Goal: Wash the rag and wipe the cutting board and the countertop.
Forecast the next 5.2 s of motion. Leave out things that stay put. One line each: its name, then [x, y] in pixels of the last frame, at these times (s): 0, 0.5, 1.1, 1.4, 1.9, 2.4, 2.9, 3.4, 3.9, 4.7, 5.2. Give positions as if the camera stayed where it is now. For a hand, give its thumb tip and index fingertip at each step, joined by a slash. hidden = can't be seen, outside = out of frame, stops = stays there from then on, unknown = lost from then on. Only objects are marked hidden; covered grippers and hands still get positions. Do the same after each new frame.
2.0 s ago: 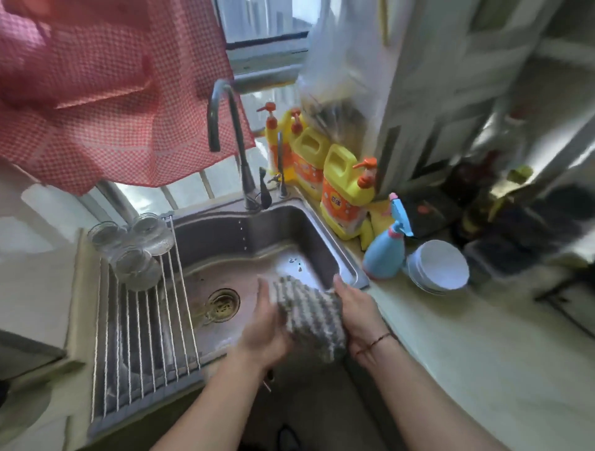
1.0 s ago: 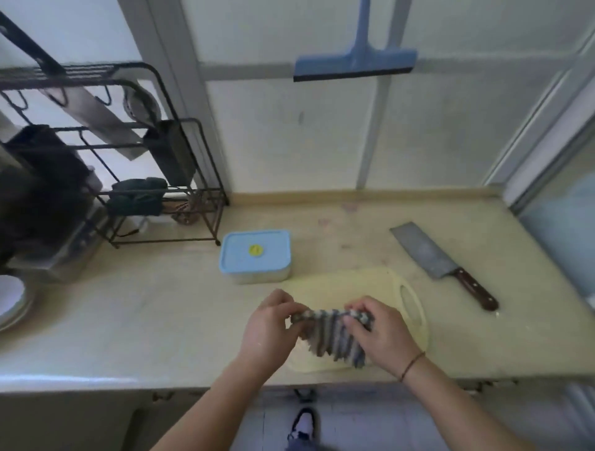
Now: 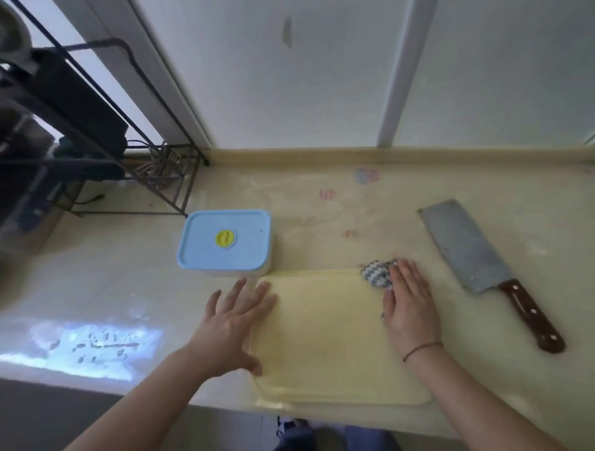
gray and white striped rag: [378, 273] [252, 351] [312, 334] [254, 372] [259, 371] [329, 345] [317, 332] [206, 335] [139, 297] [298, 278] [343, 280]
food container with blue lid: [226, 241] [226, 241] [226, 241] [226, 241] [226, 241] [226, 241] [226, 241] [226, 241] [166, 259] [109, 274] [109, 274]
cleaver with brown wooden handle: [479, 265] [479, 265] [479, 265] [479, 265] [479, 265] [479, 265] [479, 265] [479, 265] [479, 265] [478, 261] [448, 270]
left hand: [265, 366]/[273, 289] [248, 378]/[244, 283] [260, 368]/[250, 283] [250, 370]/[260, 294] [265, 383]/[267, 345] [341, 345]/[329, 331] [332, 352]/[333, 333] [202, 337]/[204, 323] [124, 291]/[134, 276] [292, 265]/[300, 254] [343, 284]/[331, 273]
right hand: [392, 289]/[396, 275] [259, 379]/[258, 351] [320, 356]/[321, 326] [257, 370]/[275, 333] [409, 330]/[426, 340] [415, 335]/[422, 341] [416, 335]/[424, 342] [328, 276]/[341, 266] [188, 275]/[205, 263] [500, 315]/[523, 312] [484, 329]/[488, 314]

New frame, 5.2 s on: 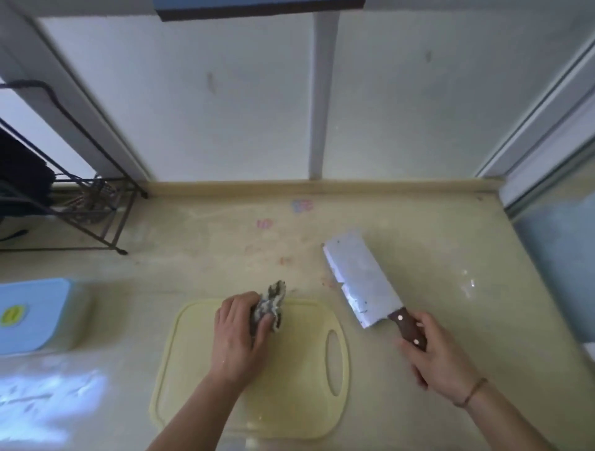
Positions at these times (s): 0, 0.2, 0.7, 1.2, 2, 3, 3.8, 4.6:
gray and white striped rag: [270, 307] [296, 344] [187, 420] outside outside outside outside outside
cleaver with brown wooden handle: [372, 290] [310, 334] [161, 405] outside outside outside outside outside
left hand: [268, 310]/[260, 300] [293, 355]/[283, 331] [190, 442]/[191, 403] outside outside outside outside outside
right hand: [399, 343]/[402, 329] [354, 384]/[349, 364] outside/[199, 431] outside outside outside outside outside

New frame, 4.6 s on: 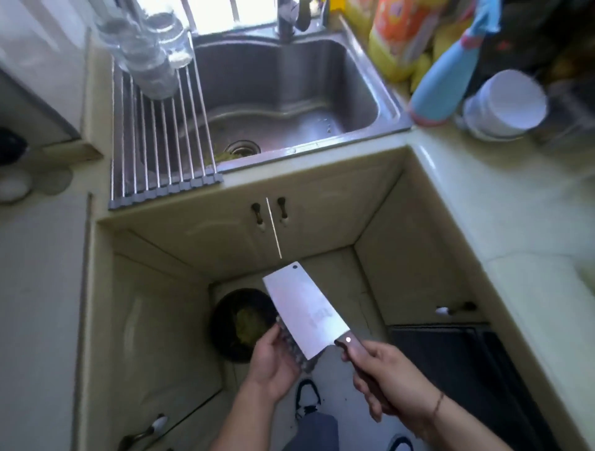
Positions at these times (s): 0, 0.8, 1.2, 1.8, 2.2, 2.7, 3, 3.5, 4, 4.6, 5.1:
gray and white striped rag: [296, 352] outside outside outside outside outside outside outside outside outside outside
cleaver with brown wooden handle: [314, 318] outside outside outside outside outside stops
left hand: [287, 320]/[307, 321] outside outside outside outside outside outside outside outside outside outside
right hand: [347, 344]/[345, 365] outside outside outside outside outside outside outside outside outside unknown

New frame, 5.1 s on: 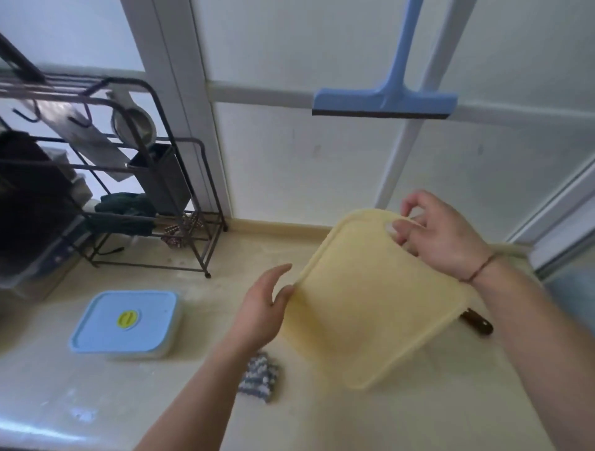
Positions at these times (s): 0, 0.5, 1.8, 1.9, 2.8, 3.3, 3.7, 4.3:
gray and white striped rag: [258, 376] [258, 376] [281, 334] [333, 275] outside [508, 359] [444, 330] [535, 317]
yellow plastic cutting board: [372, 298] [284, 229] [269, 197] stops
left hand: [289, 284]/[292, 267] [232, 250]/[238, 244] [243, 296]/[248, 284] [250, 292]/[256, 280] [357, 328]/[362, 319] [368, 334]/[372, 324] [369, 328]/[371, 318] [372, 325]/[376, 316]
right hand: [391, 222]/[401, 221] [318, 231]/[324, 232] [299, 321]/[287, 321] [348, 282]/[342, 274] [586, 407]/outside [352, 397]/[339, 368] [442, 355]/[436, 333] [528, 328]/[532, 328]

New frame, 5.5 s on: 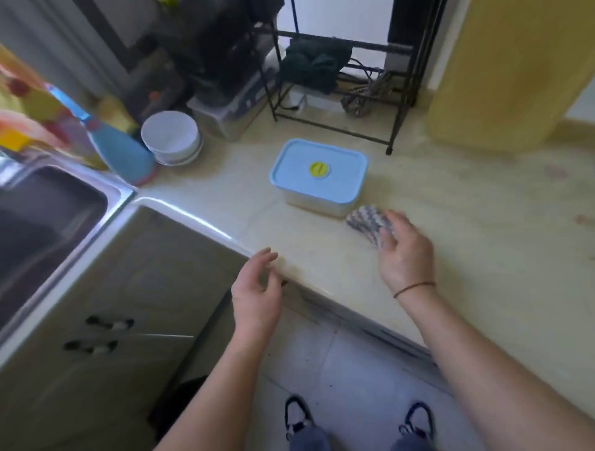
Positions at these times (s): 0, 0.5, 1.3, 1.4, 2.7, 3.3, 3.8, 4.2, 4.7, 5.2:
gray and white striped rag: [370, 223] [343, 238] [198, 394] [204, 396] [276, 327] [342, 241] [249, 230] [252, 307] [405, 221] [360, 397]
round black trash bin: [178, 405] [178, 405] [178, 405] [178, 405] [246, 359] [269, 360] [265, 344] [253, 340] [287, 364] [337, 385]
left hand: [271, 271]/[279, 256] [253, 290]/[256, 273] [217, 432]/[226, 432] [219, 436]/[230, 438] [215, 400]/[206, 398] [218, 390]/[214, 381] [209, 372]/[208, 360] [201, 369]/[200, 358] [234, 393]/[233, 378] [294, 415]/[286, 399]
right hand: [387, 231]/[386, 215] [353, 251]/[352, 234] [199, 385]/[195, 383] [205, 388]/[202, 386] [263, 358]/[281, 329] [346, 257]/[347, 232] [267, 231]/[250, 217] [267, 300]/[248, 298] [413, 215]/[419, 205] [381, 367]/[349, 363]

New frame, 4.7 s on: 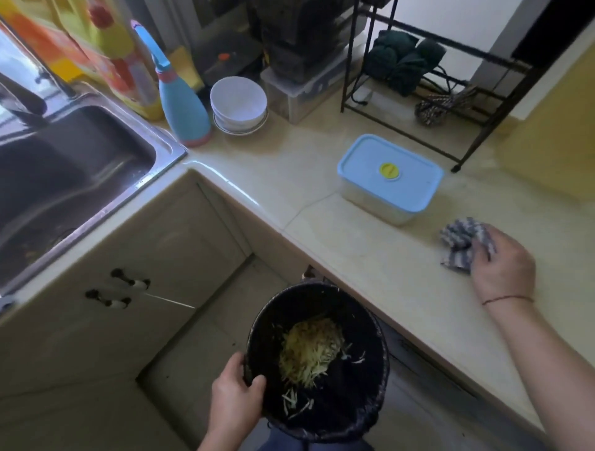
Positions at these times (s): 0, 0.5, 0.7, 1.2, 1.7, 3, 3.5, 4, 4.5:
gray and white striped rag: [464, 244] [396, 411] [550, 298] [454, 400] [324, 354] [210, 354] [117, 283] outside outside
round black trash bin: [318, 361] [369, 393] [395, 411] [406, 424] [308, 384] [191, 386] [65, 411] hidden hidden
left hand: [259, 378]/[261, 363] [317, 412]/[312, 395] [329, 422]/[329, 409] [342, 427]/[344, 417] [267, 418]/[257, 397] [196, 417]/[198, 422] [103, 292]/[147, 270] outside outside
right hand: [478, 240]/[479, 230] [421, 386]/[389, 374] [583, 321]/[556, 289] [471, 408]/[440, 389] [313, 349]/[321, 342] [210, 355]/[205, 344] [113, 290]/[107, 276] [19, 123]/[35, 104] outside/[1, 86]

